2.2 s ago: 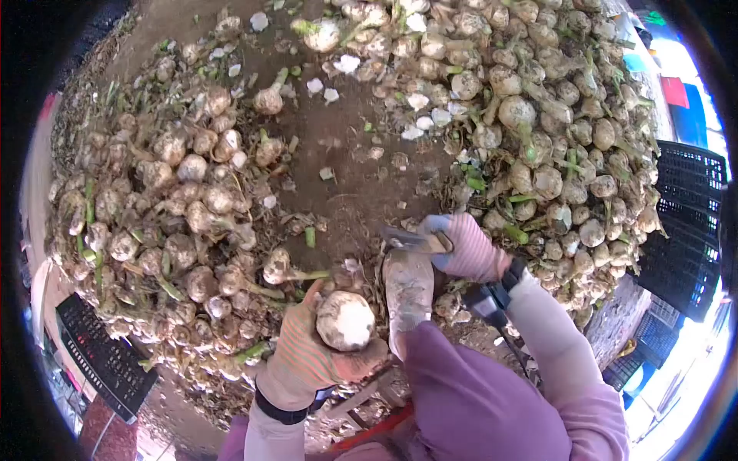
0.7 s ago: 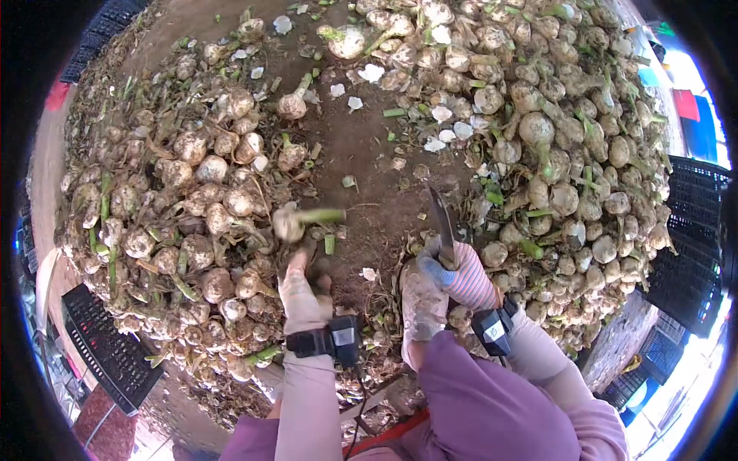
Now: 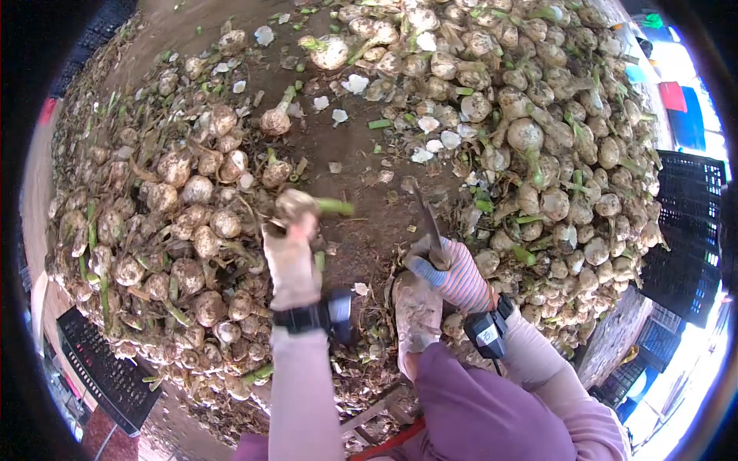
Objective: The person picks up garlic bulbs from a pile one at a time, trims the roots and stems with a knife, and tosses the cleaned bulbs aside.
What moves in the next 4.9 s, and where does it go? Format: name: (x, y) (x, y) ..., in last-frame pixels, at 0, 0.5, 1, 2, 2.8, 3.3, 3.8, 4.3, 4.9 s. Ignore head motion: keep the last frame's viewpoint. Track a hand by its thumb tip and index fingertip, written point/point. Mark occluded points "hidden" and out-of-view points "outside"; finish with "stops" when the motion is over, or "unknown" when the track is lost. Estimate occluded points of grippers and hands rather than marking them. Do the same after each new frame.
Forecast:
curved knife with wooden handle: (430, 228) (409, 214) (354, 343) (429, 258) (461, 220) (442, 231) (358, 323) (401, 256) (421, 280)
large garlic bulb with green stem: (295, 209) (344, 291) (342, 304) (308, 315) outside stops
pinkish garlic bulb with stem: (274, 121) (274, 121) (274, 121) (274, 121) (283, 105) (299, 235) (343, 288) (402, 371) (359, 327)
small muddy garlic bulb: (276, 173) (276, 173) (276, 173) (276, 173) (310, 226) (328, 252) (332, 263) (339, 281) (341, 275)
left hand: (290, 205)/(302, 208) (357, 301)/(350, 272) (315, 305)/(353, 277) (281, 327)/(342, 293) (305, 122)/(292, 97) (333, 265)/(319, 238) (318, 273)/(356, 274) (434, 386)/(420, 349) (342, 294)/(365, 323)
right hand: (412, 264)/(411, 261) (383, 271)/(372, 271) (403, 325)/(392, 289) (411, 301)/(411, 296) (430, 258)/(430, 262) (418, 265)/(418, 268) (404, 310)/(401, 284) (428, 268)/(427, 254) (408, 301)/(403, 294)

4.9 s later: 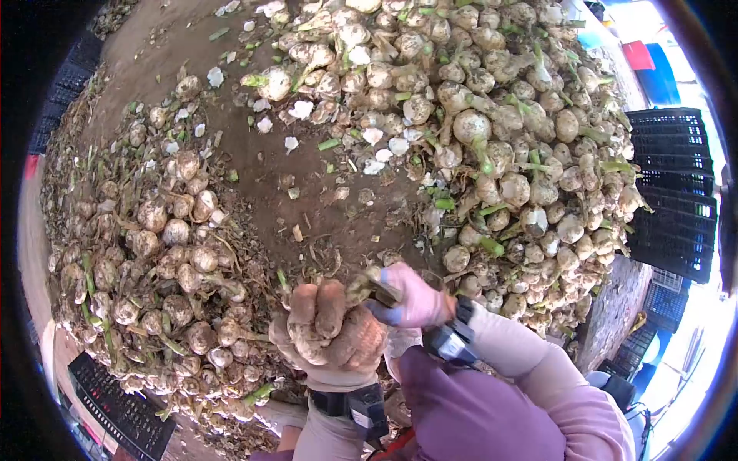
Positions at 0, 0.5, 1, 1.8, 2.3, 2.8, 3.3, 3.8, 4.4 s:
curved knife with wooden handle: (376, 288) (422, 233) (366, 278) (402, 284) (386, 294) (380, 293) (310, 365) (349, 289) (361, 298)
pinkish garlic bulb with stem: (309, 338) (637, 175) hidden hidden hidden hidden hidden hidden hidden
small muddy garlic bulb: (295, 293) (299, 288) (303, 284) (173, 369) hidden hidden hidden hidden hidden
dirt-streaked garlic bulb: (228, 332) (228, 332) (228, 332) (228, 332) (228, 332) (234, 323) (288, 338) (331, 384) (283, 357)
left hand: (282, 310)/(302, 333) (328, 300)/(333, 250) (328, 295)/(306, 256) (154, 369)/(167, 347) (221, 378)/(222, 366) (261, 328)/(234, 306) (284, 335)/(303, 315) (323, 360)/(337, 344) (244, 347)/(249, 323)
right hand: (365, 309)/(361, 303) (400, 277)/(398, 274) (386, 291)/(389, 274) (383, 303)/(382, 285) (364, 305)/(367, 295) (359, 304)/(365, 294) (351, 337)/(335, 315) (379, 292)/(369, 275) (351, 316)/(351, 310)

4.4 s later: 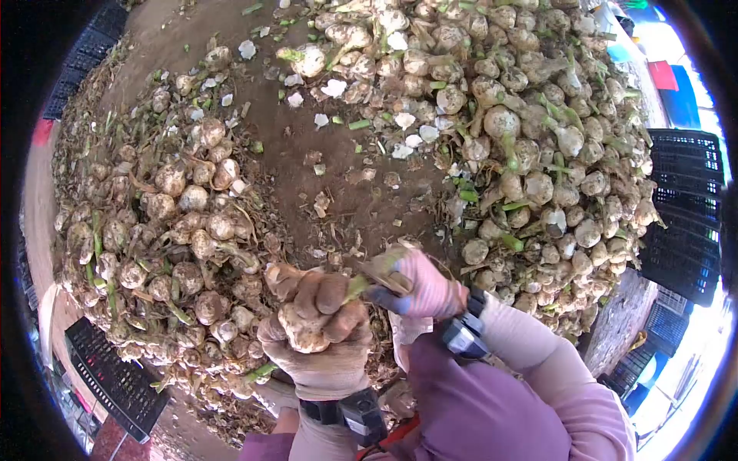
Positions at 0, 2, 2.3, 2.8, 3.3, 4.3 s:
curved knife with wooden handle: (384, 278) (375, 293) (407, 263) (422, 186) (401, 227) (390, 241)
small garlic bulb with stem: (280, 278) (344, 330) (276, 294) (534, 201) hidden hidden
large garlic bulb with dry stem: hidden (187, 227) (187, 227) (187, 227) (174, 238) hidden
left hand: (262, 316)/(270, 291) (371, 348)/(349, 301) (236, 292)/(295, 264) (399, 268)/(362, 195) (188, 268)/(175, 227) (170, 281)/(144, 248)
right hand: (372, 296)/(372, 289) (397, 287)/(387, 265) (390, 283)/(390, 278) (400, 262)/(401, 263) (387, 271)/(389, 273) (380, 280)/(380, 280)

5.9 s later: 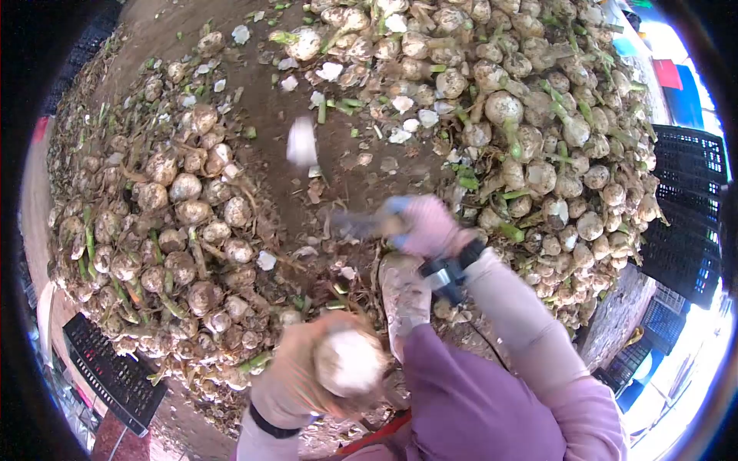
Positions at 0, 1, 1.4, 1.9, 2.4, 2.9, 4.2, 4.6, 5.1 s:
curved knife with wooden handle: (363, 225) (389, 257) (398, 234) (407, 212) (332, 296) (360, 322) (392, 238) (405, 227) (418, 215)
large garlic bulb with dry stem: (349, 361) (301, 285) (376, 197) hidden hidden hidden hidden hidden hidden
pale dirty garlic bulb: (238, 211) (238, 211) (238, 211) (245, 224) (297, 267) (344, 299) (310, 287) (462, 189) hidden
left hand: (361, 380)/(358, 316) (261, 271)/(294, 237) (340, 262)/(357, 222) (256, 253)/(247, 213) (324, 298)/(303, 254) (358, 319)/(368, 302) (263, 277)/(322, 264) (394, 315)/(419, 214) (246, 286)/(220, 254)
right hand: (394, 236)/(391, 222) (369, 278)/(372, 271) (393, 255)/(387, 250) (390, 258)/(392, 259) (373, 287)/(371, 266) (376, 292)/(367, 267) (384, 278)/(384, 276) (393, 273)/(395, 270) (397, 261)/(398, 263)

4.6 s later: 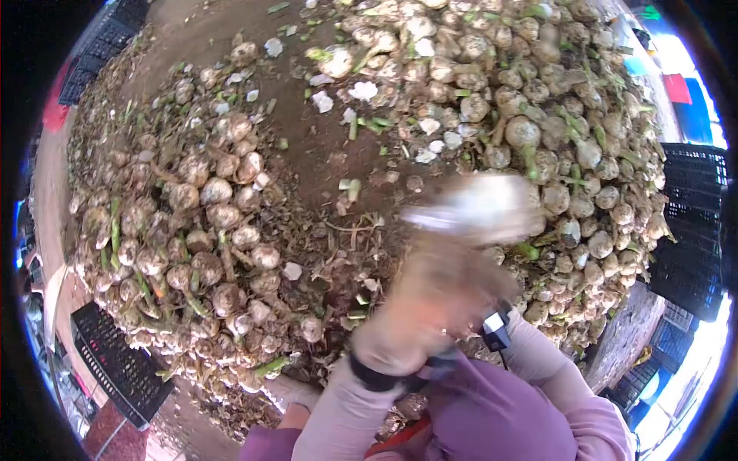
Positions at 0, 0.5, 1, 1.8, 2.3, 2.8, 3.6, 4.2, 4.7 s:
curved knife with wooden handle: (431, 242) (442, 232) (439, 238) (364, 291) (357, 338) (381, 329) (438, 262) (432, 247) (443, 229)
large muddy garlic bulb: (265, 284) (265, 284) (265, 284) (348, 289) (347, 296) (366, 316) (322, 312) (313, 273) hidden
left hand: (434, 311)/(452, 229) (272, 291)/(247, 258) (290, 310)/(272, 284) (353, 311)/(332, 263) (400, 329)/(368, 278) (391, 337)/(368, 296) (271, 296)/(331, 279) (285, 272)/(326, 246) (280, 272)/(251, 254)
right hand: (418, 284)/(419, 282) (421, 274)/(421, 276) (418, 282)/(419, 282) (406, 300)/(401, 278) (407, 320)/(396, 295) (409, 305)/(398, 284) (424, 280)/(424, 274) (420, 287)/(415, 284) (423, 268)/(423, 268)

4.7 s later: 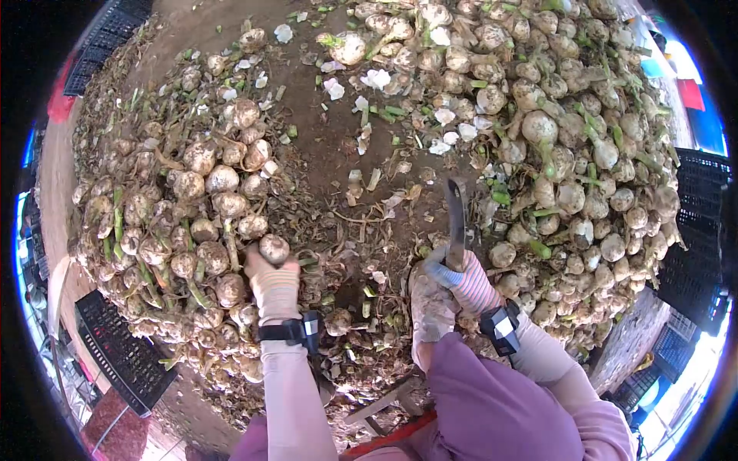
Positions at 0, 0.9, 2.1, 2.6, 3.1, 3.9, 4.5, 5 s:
curved knife with wooden handle: (455, 224) (359, 320) (453, 220) (453, 221) (432, 241) (394, 330) (414, 264) (483, 217)
round white garlic bulb: (273, 249) (353, 284) (383, 257) hidden hidden hidden hidden hidden
small brownish garlic bulb: (275, 276) (275, 276) (275, 276) (275, 281) (285, 264) (382, 309) (341, 312) hidden
left hand: (286, 262)/(257, 243) (372, 307)/(352, 260) (315, 309)/(349, 273) (277, 284)/(283, 277) (318, 268)/(302, 253) (398, 329)/(393, 306) (305, 289)/(348, 284) (359, 302)/(345, 285)
right hand: (433, 263)/(433, 263) (411, 302)/(406, 284) (431, 273)/(428, 270) (426, 269)/(427, 270) (417, 273)/(417, 269) (413, 297)/(400, 272) (399, 291)/(398, 276) (449, 263)/(446, 263)

